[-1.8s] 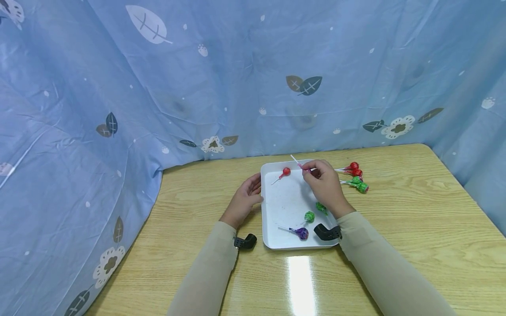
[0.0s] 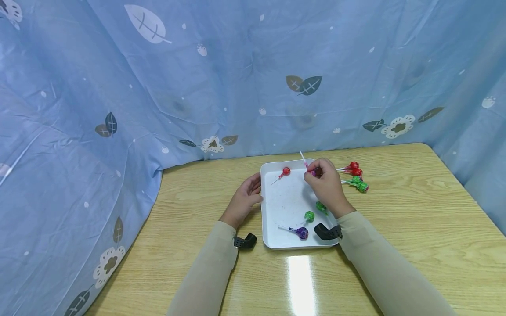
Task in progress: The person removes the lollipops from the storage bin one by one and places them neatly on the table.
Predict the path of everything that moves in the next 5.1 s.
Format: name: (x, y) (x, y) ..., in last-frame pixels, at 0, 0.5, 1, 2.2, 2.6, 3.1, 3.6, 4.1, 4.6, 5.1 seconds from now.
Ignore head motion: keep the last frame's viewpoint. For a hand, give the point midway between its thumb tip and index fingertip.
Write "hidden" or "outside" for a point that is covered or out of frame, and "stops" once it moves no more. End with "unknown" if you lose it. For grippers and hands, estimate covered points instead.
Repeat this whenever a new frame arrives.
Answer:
pink lollipop: (309, 169) (308, 168) (312, 165) (327, 163) (327, 166) (337, 173) (345, 175) (356, 177) (360, 182) (359, 186)
right hand: (309, 172) (309, 171) (315, 166) (332, 163) (333, 165) (344, 173) (353, 174) (365, 176) (365, 181) (363, 185)

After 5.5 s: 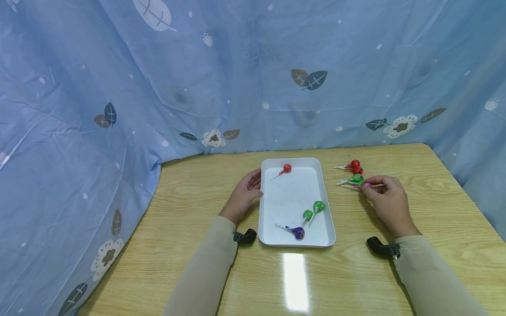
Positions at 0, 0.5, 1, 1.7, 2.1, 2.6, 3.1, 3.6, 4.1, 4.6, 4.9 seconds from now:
right hand: (367, 185) (365, 189) (365, 189) (366, 187) (369, 184) (370, 184) (373, 184) (374, 185) (372, 182) (363, 183) (348, 188)

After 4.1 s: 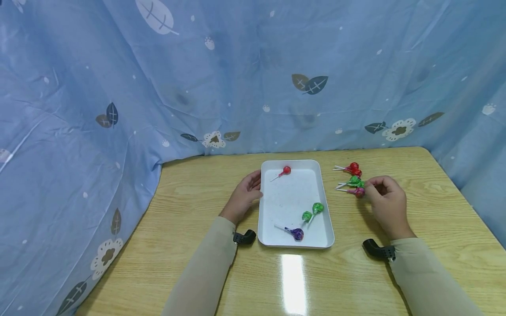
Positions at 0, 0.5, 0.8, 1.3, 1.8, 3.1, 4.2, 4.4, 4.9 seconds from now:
red lollipop: (284, 172) (284, 172) (284, 172) (284, 172) (284, 172) (284, 172) (278, 170) (278, 171) (279, 181)
right hand: (371, 185) (362, 185) (347, 190) (326, 190) (304, 176) (290, 171) (280, 177) (279, 182) (281, 184)

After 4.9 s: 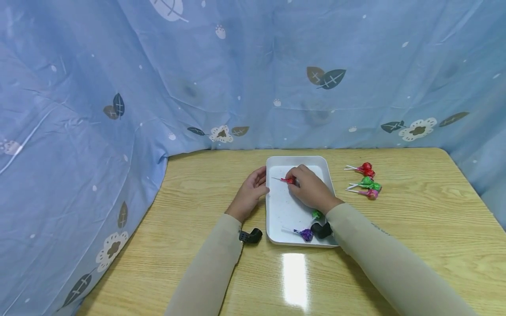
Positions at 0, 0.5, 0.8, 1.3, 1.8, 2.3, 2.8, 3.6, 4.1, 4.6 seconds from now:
red lollipop: (288, 180) (293, 171) (292, 166) (304, 168) (309, 170) (323, 171) (336, 178) (342, 192) (346, 196) (351, 197)
right hand: (290, 183) (294, 174) (293, 169) (304, 169) (310, 171) (325, 171) (340, 178) (345, 193) (349, 197) (353, 198)

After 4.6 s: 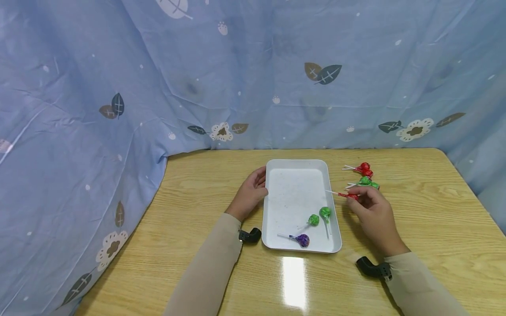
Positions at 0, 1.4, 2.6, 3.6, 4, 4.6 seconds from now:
red lollipop: (349, 196) (363, 200) (372, 201) stops
right hand: (351, 197) (367, 200) (377, 200) stops

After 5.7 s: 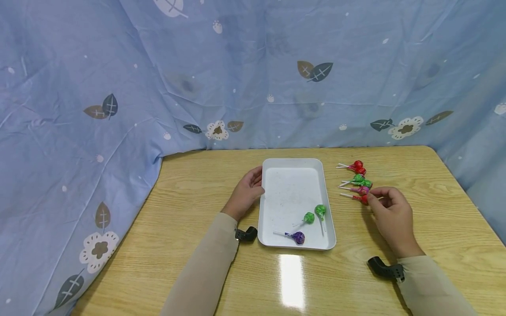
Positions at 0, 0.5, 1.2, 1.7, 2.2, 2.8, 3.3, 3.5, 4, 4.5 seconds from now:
right hand: (374, 194) (370, 195) (366, 196) (364, 197) (364, 197) (364, 197) (363, 197) (363, 197) (361, 196) (347, 201)

